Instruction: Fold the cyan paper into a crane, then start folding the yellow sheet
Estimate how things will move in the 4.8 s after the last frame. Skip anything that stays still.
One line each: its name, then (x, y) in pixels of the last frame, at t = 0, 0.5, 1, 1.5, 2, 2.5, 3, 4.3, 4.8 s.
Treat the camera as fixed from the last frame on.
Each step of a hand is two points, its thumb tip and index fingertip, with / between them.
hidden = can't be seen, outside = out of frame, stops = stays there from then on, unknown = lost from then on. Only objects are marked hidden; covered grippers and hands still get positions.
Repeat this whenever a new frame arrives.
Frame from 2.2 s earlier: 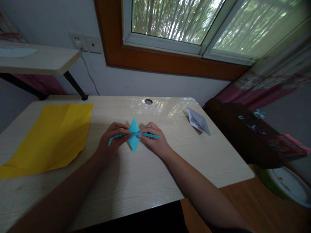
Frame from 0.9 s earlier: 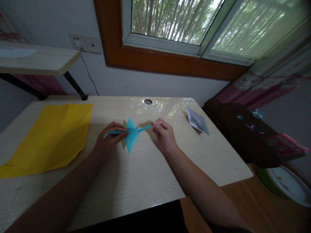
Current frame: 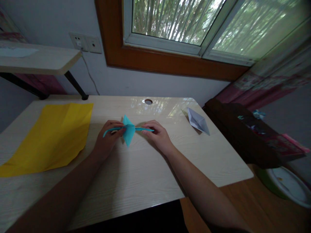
cyan paper crane: (129, 130) (129, 137) (129, 136) (129, 136) (129, 136) (128, 136) (125, 133) (133, 132) (134, 132)
left hand: (126, 128)/(125, 127) (132, 138)/(131, 137) (132, 137)/(131, 139) (133, 137)/(131, 139) (132, 138)/(131, 141) (131, 137)/(129, 140) (128, 133)/(128, 134) (130, 134)/(128, 128) (125, 131)/(122, 121)
right hand: (142, 131)/(142, 128) (142, 132)/(144, 125) (136, 139)/(137, 139) (138, 136)/(139, 140) (138, 137)/(141, 139) (148, 128)/(149, 132) (148, 126)/(148, 126) (141, 134)/(139, 134) (142, 134)/(140, 134)

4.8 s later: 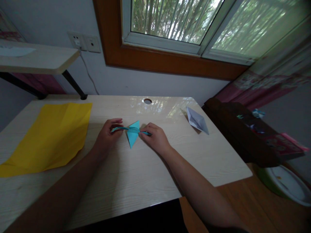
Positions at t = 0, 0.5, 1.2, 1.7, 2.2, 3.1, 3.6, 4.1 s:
left hand: (123, 130)/(121, 121) (122, 129)/(118, 119) (119, 128)/(119, 126) (122, 129)/(124, 134) (125, 132)/(127, 130) (127, 138)/(132, 134) (128, 137)/(131, 132) (128, 134)/(129, 133)
right hand: (141, 133)/(139, 133) (140, 134)/(138, 130) (138, 140)/(133, 141) (138, 140)/(131, 140) (142, 138)/(140, 138) (143, 139)/(138, 135) (142, 138)/(140, 138) (138, 136)/(140, 133)

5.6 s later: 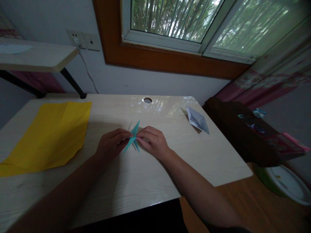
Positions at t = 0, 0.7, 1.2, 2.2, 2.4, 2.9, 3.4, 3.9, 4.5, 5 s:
cyan paper crane: (133, 137) (134, 133) (136, 128) (135, 134) (135, 134) (136, 136) (132, 132) (135, 136) (135, 135) (136, 133)
left hand: (130, 139)/(133, 138) (128, 137)/(132, 134) (125, 134)/(123, 131) (132, 137)/(127, 144) (132, 137)/(127, 145) (132, 138)/(127, 145) (126, 130)/(125, 141) (130, 133)/(127, 143) (129, 134)/(129, 144) (134, 142)/(133, 129)
right hand: (137, 139)/(136, 138) (134, 141)/(131, 132) (141, 131)/(141, 134) (137, 138)/(142, 139) (137, 139)/(141, 139) (137, 139)/(142, 146) (138, 137)/(139, 131) (138, 138)/(138, 134) (141, 131)/(140, 128) (142, 131)/(142, 129)

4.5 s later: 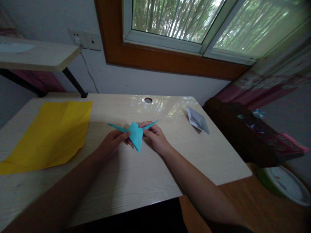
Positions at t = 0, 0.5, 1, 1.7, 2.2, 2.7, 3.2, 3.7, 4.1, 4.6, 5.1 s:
cyan paper crane: (136, 134) (137, 133) (135, 135) (133, 133) (134, 134) (134, 134) (135, 132) (135, 129) (135, 130) (133, 129) (133, 127)
left hand: (130, 133)/(129, 143) (134, 141)/(134, 128) (133, 136)/(133, 131) (130, 131)/(131, 127) unknown
right hand: (142, 131)/(141, 128) (143, 131)/(142, 129) (140, 135)/(138, 135) (141, 133)/(143, 125) (138, 135)/(138, 133) (138, 134)/(138, 134) (138, 134)/(139, 129) (138, 134)/(141, 127) (138, 133)/(140, 129) (137, 132)/(137, 130) (137, 132)/(137, 131)

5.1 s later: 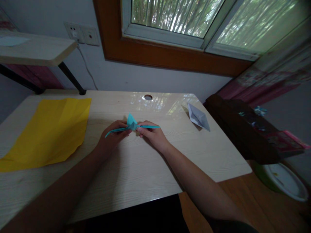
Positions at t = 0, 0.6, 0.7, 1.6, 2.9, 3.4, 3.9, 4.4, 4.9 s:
cyan paper crane: (132, 124) (133, 126) (133, 126) (132, 127) (142, 116) (141, 118) (141, 117) (152, 113) (184, 109)
left hand: (133, 130)/(130, 130) (133, 131)/(127, 121) (133, 131)/(127, 122) (133, 133)/(130, 132) (129, 127)/(128, 127) (129, 127)/(128, 127) (127, 126)/(127, 126) stops
right hand: (137, 129)/(136, 128) (136, 130)/(138, 127) (136, 131)/(138, 126) (135, 132)/(136, 130) (147, 120)/(149, 118) (146, 121)/(146, 120) (146, 121)/(147, 120) (155, 119)/(157, 119) (184, 115)/(184, 115)

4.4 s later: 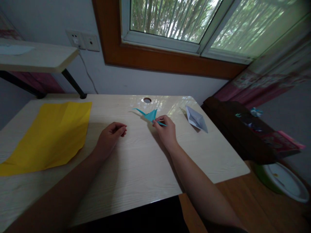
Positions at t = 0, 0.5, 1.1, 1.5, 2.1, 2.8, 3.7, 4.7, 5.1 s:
cyan paper crane: (151, 116) (182, 111) (185, 118) (185, 120) (190, 120) stops
yellow paper sheet: (53, 135) (53, 135) (53, 135) (53, 135) (53, 135) (53, 135) (55, 132) (132, 149) (135, 135)
left hand: (125, 128)/(126, 127) (127, 128)/(127, 129) (128, 130)/(128, 129) (128, 130)/(128, 130) (129, 131)/(129, 131) (127, 132)/(129, 131) (74, 136)/(74, 125) (121, 162)/(133, 156) (95, 136)/(88, 123)
right hand: (155, 121)/(156, 122) (182, 117)/(182, 117) (187, 128)/(182, 126) (189, 132)/(182, 129) (190, 133)/(185, 132) (166, 138)/(161, 134) (151, 142)/(144, 138) (153, 133)/(153, 119) (161, 127)/(162, 115)

